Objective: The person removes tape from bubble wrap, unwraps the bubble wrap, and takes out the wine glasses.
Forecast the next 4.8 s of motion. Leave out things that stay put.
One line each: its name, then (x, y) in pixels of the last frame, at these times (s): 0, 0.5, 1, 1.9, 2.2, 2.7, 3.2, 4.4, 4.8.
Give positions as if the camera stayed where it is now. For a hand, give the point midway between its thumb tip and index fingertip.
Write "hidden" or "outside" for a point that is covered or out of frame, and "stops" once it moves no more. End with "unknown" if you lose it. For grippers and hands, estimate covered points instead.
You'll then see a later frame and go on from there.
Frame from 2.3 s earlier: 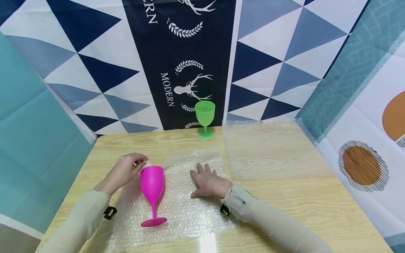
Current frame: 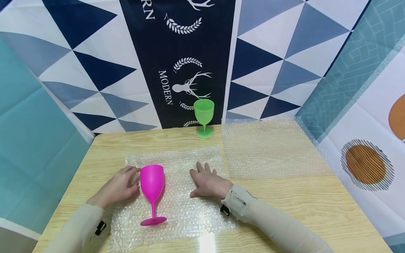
pink plastic wine glass: (153, 188) (153, 188) (153, 188) (153, 188) (151, 188) (151, 188) (151, 188) (155, 175) (158, 168)
left hand: (146, 177) (150, 191) stops
right hand: (196, 184) (197, 185) (190, 186) (163, 202) (162, 204) (161, 207) (159, 210) (164, 195) (168, 186)

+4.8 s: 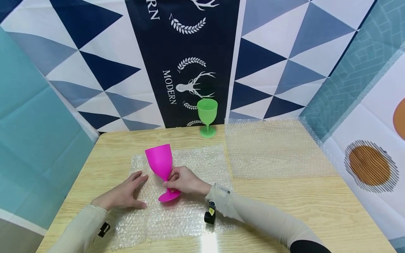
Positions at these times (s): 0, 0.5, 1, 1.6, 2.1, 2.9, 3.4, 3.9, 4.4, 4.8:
pink plastic wine glass: (162, 167) (168, 155) (171, 144) (172, 132) (173, 129) (180, 126) (181, 124) (182, 122) (185, 121) (186, 120)
right hand: (172, 185) (176, 171) (179, 159) (180, 145) (183, 141) (188, 137) (189, 133) (190, 131) stops

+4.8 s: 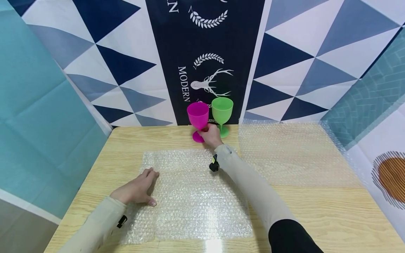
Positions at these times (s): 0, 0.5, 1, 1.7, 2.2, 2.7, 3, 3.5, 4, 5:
left hand: (164, 188) (164, 188) (164, 188) (164, 189) (165, 190) (165, 191) (165, 190) (164, 190) (164, 190) (143, 197)
right hand: (206, 131) (206, 128) (208, 127) (209, 128) (214, 137) (221, 154) (239, 160) (261, 178) (258, 193) (249, 193)

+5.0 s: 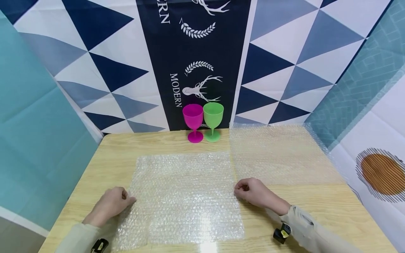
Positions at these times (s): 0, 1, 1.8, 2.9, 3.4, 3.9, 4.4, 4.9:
clear bubble wrap sheet: (182, 197) (180, 194) (191, 185) (214, 178) (223, 174) (232, 172) (244, 170) (254, 170)
left hand: (137, 202) (137, 201) (146, 194) (169, 186) (179, 182) (189, 180) (201, 178) (212, 178)
right hand: (241, 192) (235, 188) (246, 179) (270, 176) (277, 174) (286, 170) (296, 168) (307, 165)

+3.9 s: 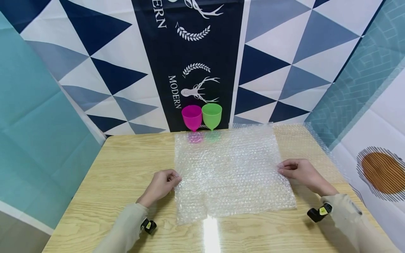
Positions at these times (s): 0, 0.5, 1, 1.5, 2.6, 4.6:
clear bubble wrap sheet: (231, 172) (243, 170) (253, 170) (262, 166) (275, 158) (280, 154)
left hand: (187, 180) (199, 178) (211, 178) (220, 173) (232, 164) (240, 156)
right hand: (284, 170) (295, 167) (306, 165) (316, 162) (331, 155) unknown

